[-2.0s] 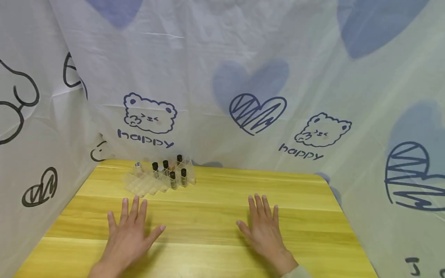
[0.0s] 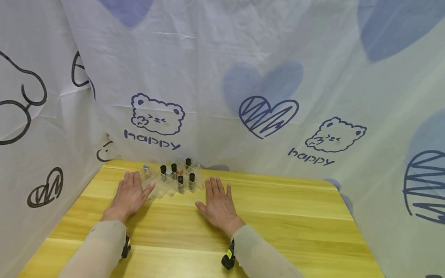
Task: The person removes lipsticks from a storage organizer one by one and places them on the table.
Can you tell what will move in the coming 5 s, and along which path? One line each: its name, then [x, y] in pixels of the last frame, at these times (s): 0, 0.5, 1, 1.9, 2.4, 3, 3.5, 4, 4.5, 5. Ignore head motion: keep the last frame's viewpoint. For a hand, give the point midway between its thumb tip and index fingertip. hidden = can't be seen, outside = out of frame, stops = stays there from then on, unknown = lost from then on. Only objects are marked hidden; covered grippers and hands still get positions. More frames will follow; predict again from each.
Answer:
clear plastic lipstick organizer: [171, 181] [182, 187] [195, 197] [217, 214] [227, 222] [231, 229] [232, 229] [234, 223] stops
orange lipstick with silver cap: [147, 171] [158, 175] [171, 184] [192, 200] [201, 208] [205, 213] [207, 214] [210, 207] stops
black lipstick: [163, 172] [175, 178] [188, 186] [210, 203] [220, 211] [224, 217] [225, 217] [227, 211] stops
lipstick with shiny silver top: hidden [180, 182] [193, 190] [216, 208] [225, 217] [230, 224] [231, 224] [233, 218] stops
left hand: [148, 174] [158, 180] [170, 187] [191, 207] [198, 216] [202, 222] [203, 224] unknown

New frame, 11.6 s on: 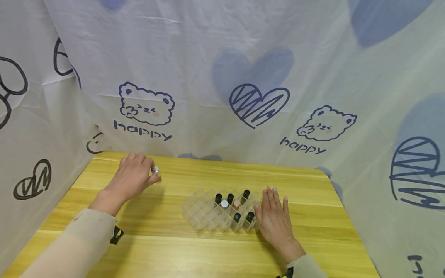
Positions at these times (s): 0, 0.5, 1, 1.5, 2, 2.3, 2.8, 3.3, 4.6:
orange lipstick with silver cap: [156, 174] [164, 182] [173, 184] stops
left hand: [158, 174] [164, 180] [173, 181] [175, 180] [175, 180] [175, 181] [175, 181] [176, 174] [214, 193]

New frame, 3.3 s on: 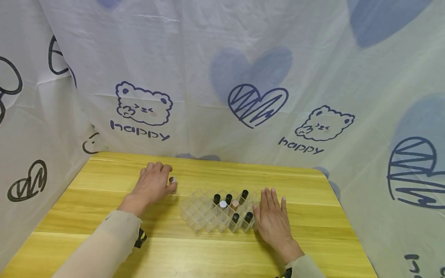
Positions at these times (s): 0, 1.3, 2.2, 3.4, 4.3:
black lipstick: [216, 201] [216, 201] [217, 200] [217, 195] [182, 184]
left hand: [174, 174] [212, 194] [216, 195] [216, 191] [182, 181]

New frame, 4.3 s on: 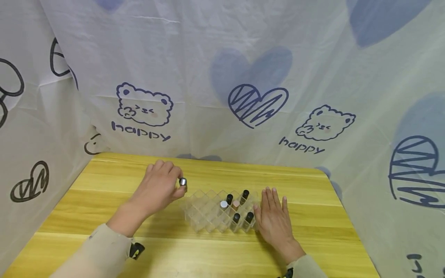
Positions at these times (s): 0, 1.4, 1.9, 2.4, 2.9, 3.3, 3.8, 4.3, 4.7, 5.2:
black lipstick: [183, 184] [156, 185] [164, 185] stops
left hand: [183, 181] [157, 179] [165, 180] [167, 180] [167, 179] [167, 178] [178, 173] [212, 194] [219, 198] [221, 202]

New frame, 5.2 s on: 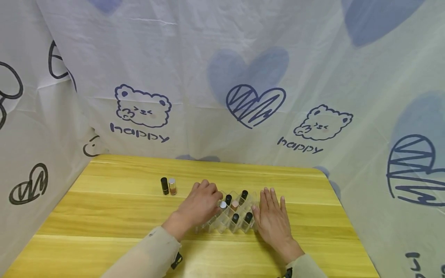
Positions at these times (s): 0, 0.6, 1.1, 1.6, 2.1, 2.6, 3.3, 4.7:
lipstick with shiny silver top: [222, 208] [223, 208] [224, 207] [224, 204] [218, 197] [197, 191] [167, 185] [151, 184]
left hand: [219, 202] [220, 203] [220, 202] [221, 200] [213, 192] [194, 188] [167, 183] [151, 181]

